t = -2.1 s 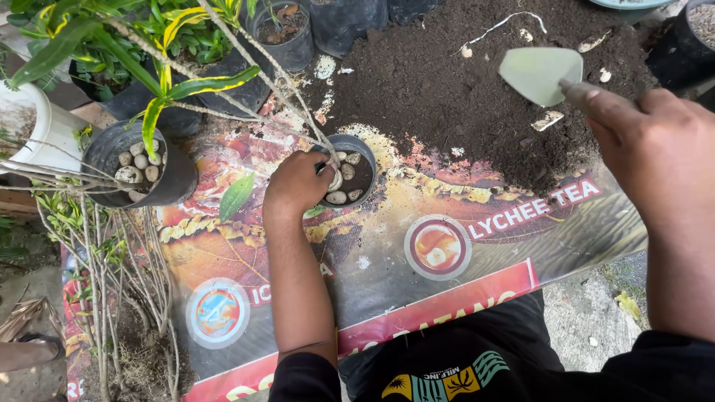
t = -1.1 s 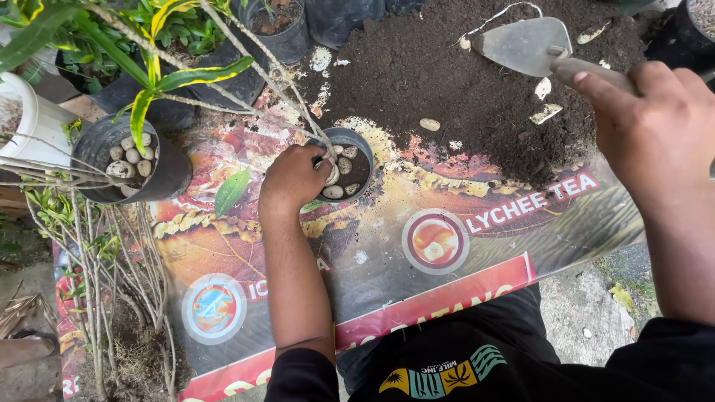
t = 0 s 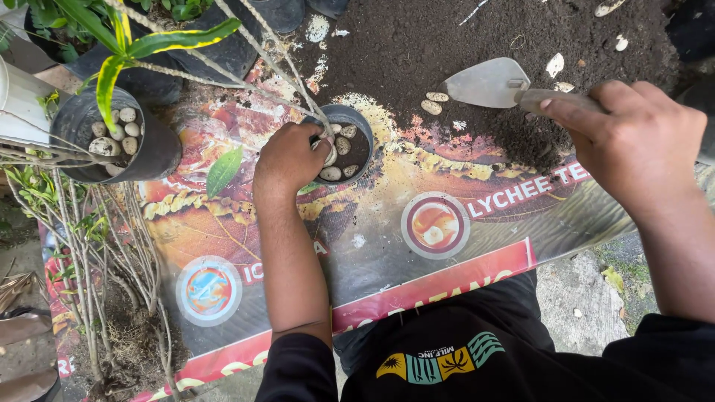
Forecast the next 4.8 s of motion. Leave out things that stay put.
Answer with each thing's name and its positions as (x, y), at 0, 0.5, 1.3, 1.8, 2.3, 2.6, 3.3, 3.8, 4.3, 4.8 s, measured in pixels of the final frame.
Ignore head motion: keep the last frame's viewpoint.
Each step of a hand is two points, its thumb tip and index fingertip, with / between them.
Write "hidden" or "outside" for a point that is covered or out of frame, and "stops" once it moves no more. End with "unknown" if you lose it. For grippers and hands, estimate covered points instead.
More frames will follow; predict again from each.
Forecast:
metal trowel with wooden handle: (518, 95) (503, 121) (488, 139) (510, 139) (474, 147) (469, 153) (461, 161) (495, 134) (471, 130) (572, 71)
oval beige pebble: (431, 107) (417, 133) (403, 152) (403, 152) (403, 152) (403, 152) (393, 164) stops
elongated speckled beige pebble: (437, 97) (415, 123) (395, 140) (396, 140) (396, 140) (393, 143) (385, 151) stops
right hand: (558, 109)/(555, 105) (552, 142)/(535, 129) (551, 157)/(520, 149) (545, 171)/(564, 141) (521, 144)/(519, 135) (516, 150)/(513, 146) (506, 157)/(504, 154) (541, 133)/(543, 132) (514, 130)/(518, 128) (633, 72)/(630, 77)

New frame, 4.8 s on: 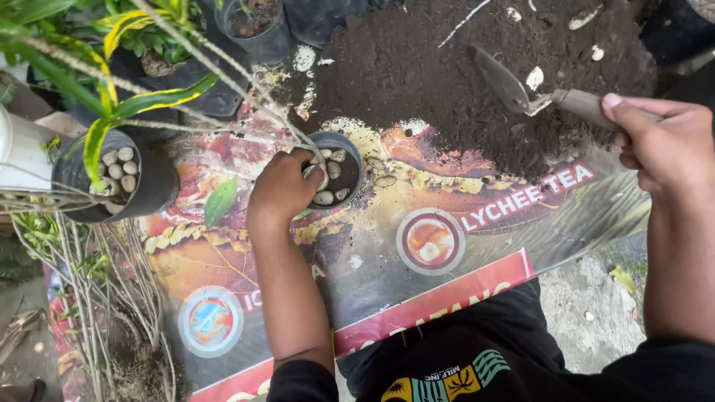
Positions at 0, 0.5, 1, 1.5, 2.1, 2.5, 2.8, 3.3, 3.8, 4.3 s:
metal trowel with wooden handle: (554, 98) (551, 167) (506, 162) (489, 168) (467, 181) stops
oval beige pebble: (384, 182) (384, 182) (384, 182) (384, 182) (384, 182) (389, 193) (393, 187) (336, 195) (336, 199) (328, 206)
left hand: (323, 172)/(314, 159) (319, 175)/(310, 164) (322, 175)/(311, 161) (322, 174)/(312, 160) (325, 177)/(313, 162) (320, 178)/(312, 174) (319, 179)/(311, 177) stops
right hand: (609, 100)/(607, 104) (607, 191)/(617, 168) (532, 187)/(550, 166) (492, 210)/(522, 175) (396, 189)/(397, 173) (392, 201)/(391, 189) (396, 195)/(395, 184) (347, 201)/(341, 190) (351, 196)/(343, 195) (352, 176)/(339, 175)

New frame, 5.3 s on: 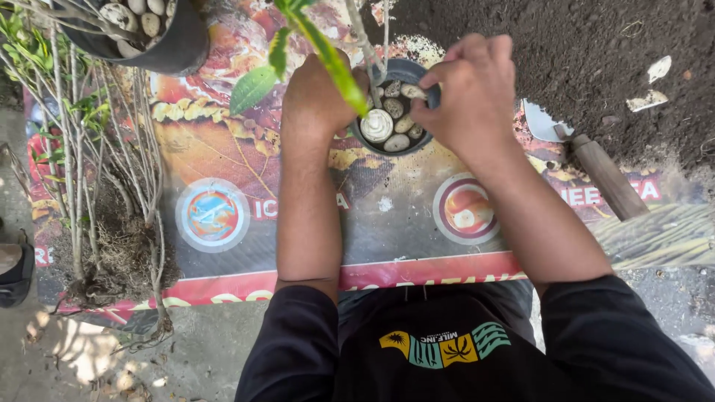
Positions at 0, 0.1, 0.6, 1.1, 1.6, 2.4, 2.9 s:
small gray pot with croton plant and pebbles: (393, 108) (392, 109) (391, 110) (390, 107) (384, 107) outside outside
left hand: (362, 71)/(349, 92) (359, 72)/(346, 91) (361, 75)/(342, 86) (357, 73)/(337, 79) (353, 119)/(345, 72) (207, 18)/(217, 11) (235, 22)/(211, 21)
right hand: (422, 104)/(428, 83) (417, 111)/(421, 95) (413, 105)/(412, 100) (404, 97)/(405, 92) (453, 161)/(459, 125) (504, 212)/(509, 182) (502, 214)/(509, 183)

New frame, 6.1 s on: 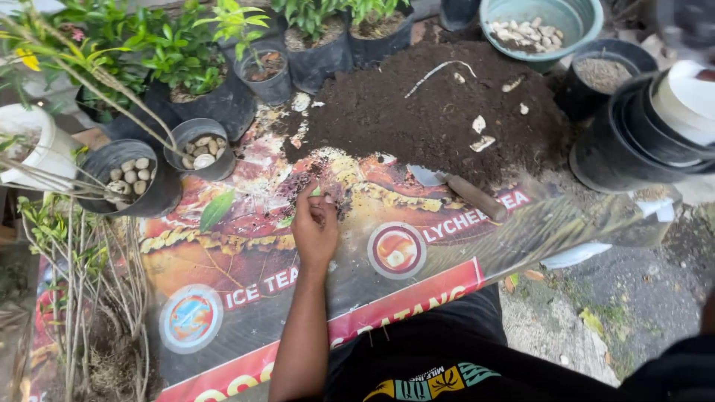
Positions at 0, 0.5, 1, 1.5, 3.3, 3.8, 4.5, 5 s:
metal trowel with wooden handle: (447, 179) (447, 179) (447, 179) (467, 177) (442, 173) (442, 172) (456, 178) (448, 173)
black plastic pot without a plant: hidden (380, 165) (337, 181) (329, 197) (305, 189) stops
left hand: (332, 202)/(319, 183) (322, 163)/(320, 154) (308, 188)/(294, 159) (347, 247)/(271, 170) (350, 371)/(364, 355) unknown

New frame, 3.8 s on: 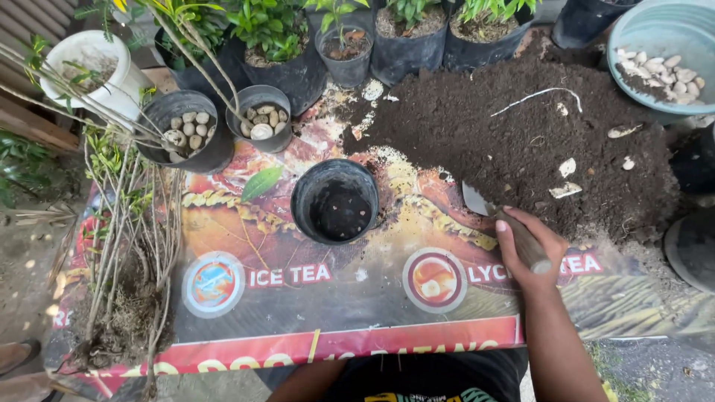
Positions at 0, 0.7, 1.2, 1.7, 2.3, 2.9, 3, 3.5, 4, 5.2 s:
metal trowel with wooden handle: (496, 212) (506, 204) (509, 221) (525, 223) (551, 208) (564, 154) (554, 150) (539, 156) (546, 154) (399, 194)
black plastic pot without a plant: (335, 201) (335, 201) (335, 201) (335, 201) (352, 208) (368, 184) (367, 183) (364, 185) (367, 191) (357, 200)
right hand: (503, 218)/(509, 207) (520, 237)/(528, 225) (510, 226)/(517, 217) (521, 221)/(527, 213) (544, 206)/(543, 196) (568, 147)/(565, 143) (554, 149)/(552, 144) (538, 161)/(540, 147) (568, 158)/(569, 146) (443, 186)/(435, 171)

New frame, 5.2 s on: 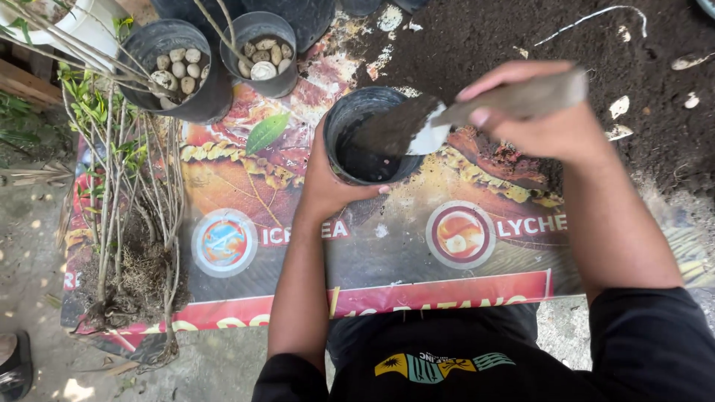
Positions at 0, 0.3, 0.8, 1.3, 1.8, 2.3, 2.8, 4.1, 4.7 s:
metal trowel with wooden handle: (449, 116) (411, 134) (595, 65) (525, 102) (558, 83) (555, 66) (422, 139) (429, 161) (419, 171)
left hand: (387, 189)/(335, 107) (375, 196)/(337, 111) (382, 194)/(340, 110) (386, 188)/(349, 105) (387, 186)/(346, 105) (385, 187)/(343, 107) (382, 197)/(338, 110) (377, 204)/(344, 113) (377, 201)/(343, 112)
right hand: (479, 117)/(469, 99) (435, 176)/(415, 140) (682, 68)/(662, 64) (568, 97)/(557, 91) (602, 83)/(596, 72) (622, 59)/(609, 54) (451, 170)/(430, 143) (500, 213)/(447, 196) (489, 209)/(433, 199)

